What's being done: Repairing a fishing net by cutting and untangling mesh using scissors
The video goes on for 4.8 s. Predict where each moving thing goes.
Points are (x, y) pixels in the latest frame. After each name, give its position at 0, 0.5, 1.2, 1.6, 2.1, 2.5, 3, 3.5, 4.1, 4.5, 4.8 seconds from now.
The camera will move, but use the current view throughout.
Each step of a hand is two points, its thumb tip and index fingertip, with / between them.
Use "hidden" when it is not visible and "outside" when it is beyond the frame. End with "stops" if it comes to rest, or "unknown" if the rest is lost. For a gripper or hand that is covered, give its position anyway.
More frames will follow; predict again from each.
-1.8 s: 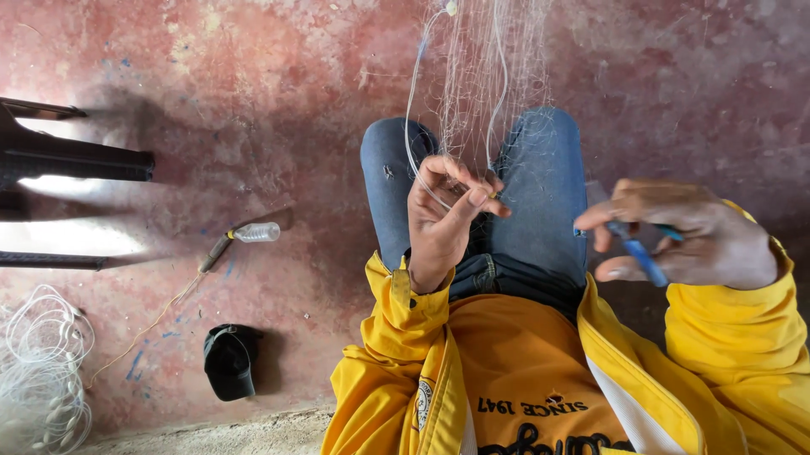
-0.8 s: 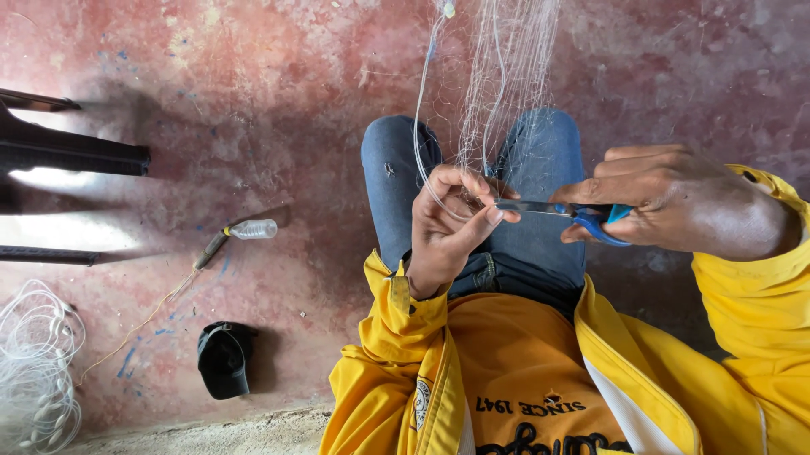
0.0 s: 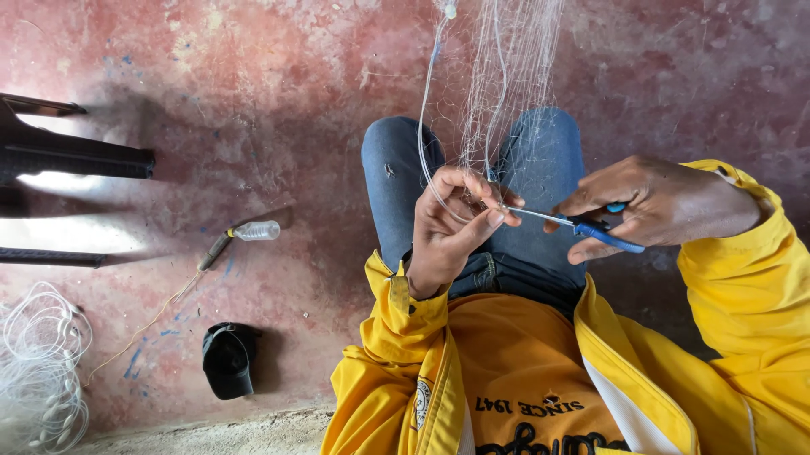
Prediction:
blue-handled scissors: (576, 225) (574, 223) (575, 220) (581, 222) (560, 249) (537, 253) (532, 256) (553, 222) (547, 254) (549, 265) (555, 265)
fishing net with white cord and yellow floats: (494, 95) (493, 95) (497, 97) (488, 88) (489, 86) (492, 87) (498, 90) (499, 97) (489, 105) (513, 107) (506, 100)
left hand: (501, 212)/(481, 197) (501, 212)/(484, 197) (505, 211)/(488, 196) (489, 198)/(472, 177) (473, 184)/(468, 168) (474, 196)/(469, 162) (471, 197)/(468, 159) (459, 184)/(458, 150) (449, 166)/(446, 131) (481, 168)/(500, 125) (443, 159)/(468, 149)
right hand: (577, 264)/(544, 229) (577, 260)/(544, 228) (580, 257)/(548, 223) (580, 261)/(552, 228) (548, 286)/(532, 255) (526, 288)/(515, 257) (520, 291)/(508, 260) (539, 259)/(520, 194) (528, 286)/(523, 232) (533, 300)/(526, 234) (537, 297)/(530, 232)

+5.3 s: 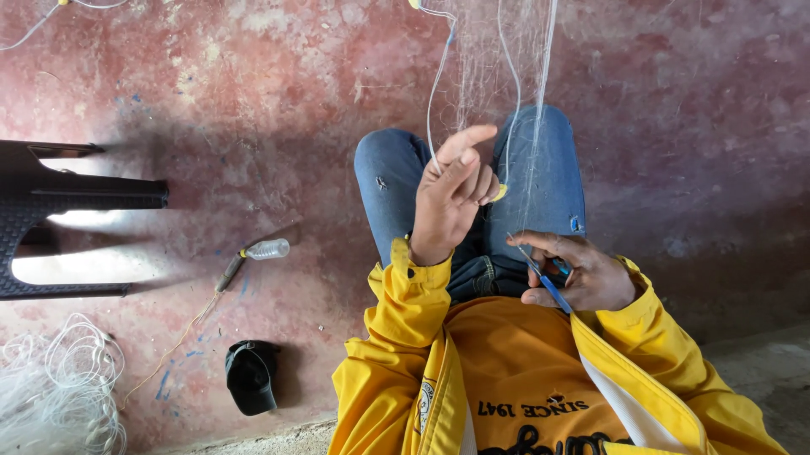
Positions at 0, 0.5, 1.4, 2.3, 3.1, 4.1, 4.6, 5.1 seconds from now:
blue-handled scissors: (540, 274) (539, 276) (554, 270) (569, 259) (571, 252) (578, 253) (581, 253) (575, 255)
fishing net with white cord and yellow floats: (494, 104) (497, 104) (477, 113) (482, 113) (489, 113) (490, 120) stops
left hand: (471, 157)/(491, 127) (477, 166)/(516, 128) (485, 180)/(468, 152) (463, 186)/(466, 159) (465, 179)/(469, 149) (462, 193)/(466, 161) (457, 195)/(463, 168) (449, 191)/(457, 164)
right hand: (523, 298)/(509, 234) (523, 302)/(508, 239) (531, 293)/(522, 230) (549, 287)/(540, 229) (548, 283)/(538, 226) (559, 284)/(551, 231) (563, 286)/(553, 235) (558, 287)/(545, 232)

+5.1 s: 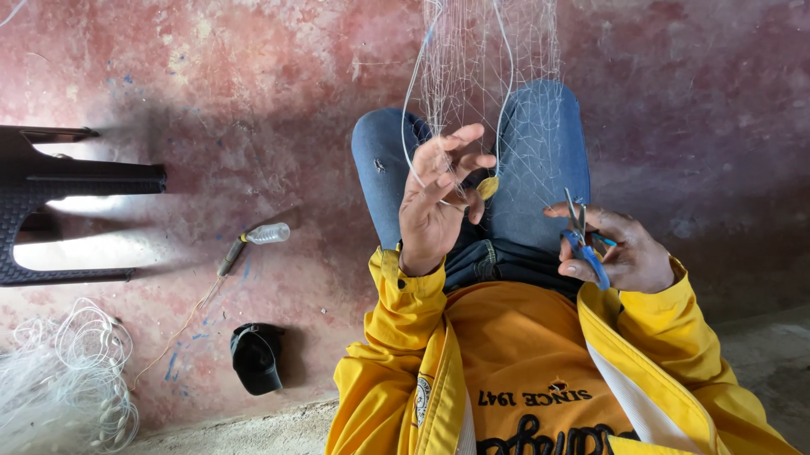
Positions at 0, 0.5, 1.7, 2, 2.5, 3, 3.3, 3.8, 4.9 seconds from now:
left hand: (450, 174)/(458, 145) (451, 174)/(457, 138) (446, 170)/(458, 141) (445, 169)/(459, 142) (442, 167)/(458, 142) (448, 165)/(458, 140) (461, 170)/(464, 138) (474, 163)/(464, 133) (450, 181)/(451, 149)

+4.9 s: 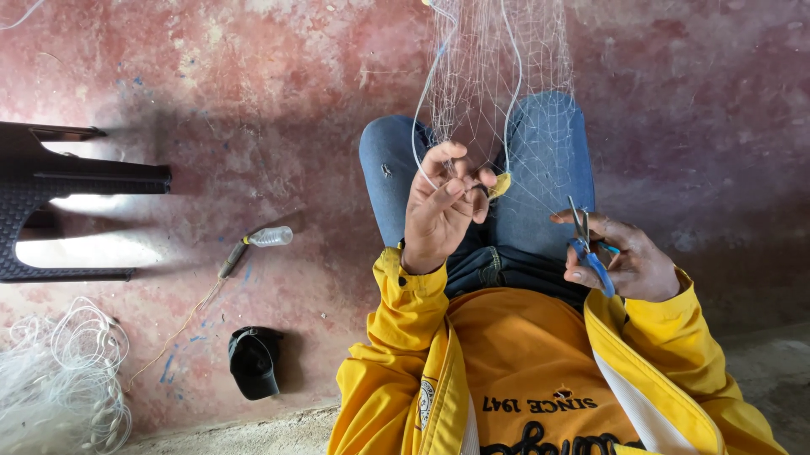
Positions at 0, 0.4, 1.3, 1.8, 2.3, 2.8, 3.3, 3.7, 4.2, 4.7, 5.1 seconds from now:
blue-handled scissors: (585, 246) (605, 241) (528, 240) (531, 241) (531, 238) (532, 236) (533, 258) (568, 237) (551, 236) (594, 231) (621, 226)
fishing net with white cord and yellow floats: (496, 101) (504, 102) (495, 101) (491, 102) (491, 103) (489, 100) (490, 102) (488, 103) (482, 101) (492, 97) (514, 99)
left hand: (462, 183)/(463, 152) (476, 189)/(476, 151) (485, 193)/(480, 144) (483, 192)/(477, 143) (488, 193)/(482, 142) (488, 195)/(483, 145) (486, 194)/(479, 137) (457, 187)/(459, 131) (432, 148)/(449, 110) (392, 135)/(401, 123) (401, 155)/(412, 151)
right hand: (567, 278)/(555, 222) (585, 274)/(575, 209) (514, 268)/(510, 252) (516, 267)/(514, 253) (516, 266)/(514, 252) (518, 271)/(519, 254) (522, 291)/(516, 271) (546, 271)/(536, 237) (533, 265)/(527, 225) (577, 261)/(583, 226) (602, 251)/(622, 222)

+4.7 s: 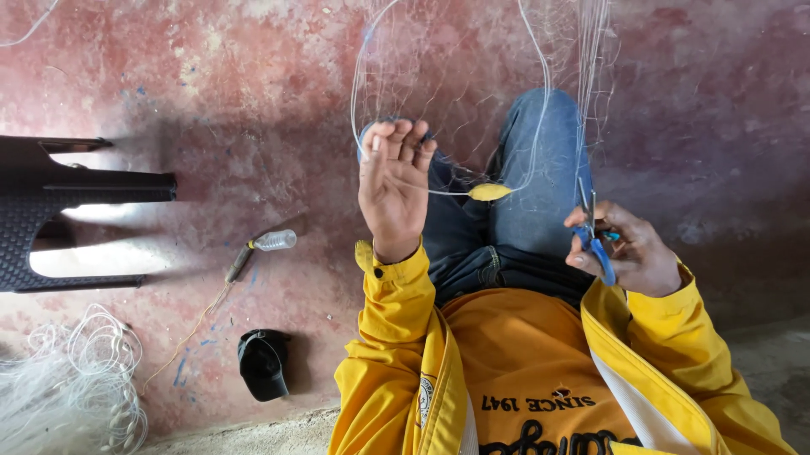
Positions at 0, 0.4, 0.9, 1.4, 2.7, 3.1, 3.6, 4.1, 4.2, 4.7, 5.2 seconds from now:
blue-handled scissors: (590, 231) (618, 225) (599, 215) (584, 225) (587, 176) (506, 147) (467, 153) (488, 165) (488, 164) (499, 153) (520, 160)
fishing net with white cord and yellow floats: (481, 101) (503, 102) (488, 93) (470, 83) (403, 77) (399, 89) (408, 96) (430, 92) (431, 93) (431, 103) (432, 105)
left hand: (381, 144)/(390, 132) (392, 163)/(401, 159) (398, 167)/(416, 143) (352, 164)/(356, 161) (368, 194)/(376, 190) (365, 205)/(377, 196) (370, 214)/(384, 194) (376, 198)/(393, 175) (378, 196)/(395, 174) (377, 190)/(402, 171) (373, 188)/(399, 166)
right hand: (574, 262)/(579, 227) (599, 251)/(619, 221) (581, 243)/(588, 215) (566, 249)/(566, 214) (560, 208)/(564, 144) (481, 201)/(474, 99) (448, 197)/(429, 127) (469, 204)/(457, 124) (471, 204)/(459, 121) (458, 175)/(465, 120) (468, 177)/(481, 150)

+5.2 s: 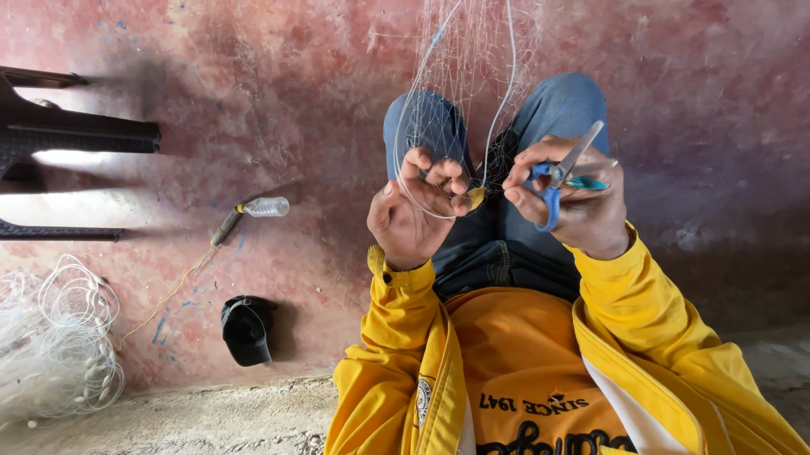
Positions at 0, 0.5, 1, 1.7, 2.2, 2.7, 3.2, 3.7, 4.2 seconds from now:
blue-handled scissors: (561, 177) (576, 173) (617, 167) (635, 162) (613, 168) (572, 174) (561, 159) (546, 150) (516, 131)
fishing net with white cord and yellow floats: (468, 101) (462, 92) (477, 77) (499, 87) (495, 71) (475, 83) (467, 106) (461, 107) (438, 106)
left hand: (390, 185)/(421, 163) (401, 183)/(419, 151) (383, 161)/(391, 140) (402, 164)/(428, 147) (441, 170)/(454, 170) (418, 194)/(426, 195) (414, 204)/(418, 208) (409, 205)/(414, 204) (387, 199)/(397, 202)
right hand: (500, 188)/(518, 160) (515, 188)/(529, 163) (557, 181)/(574, 156) (578, 178)/(595, 154) (552, 184)/(570, 155) (515, 194)/(529, 168) (501, 181)/(515, 152) (480, 173)/(496, 147) (468, 168)/(473, 131)

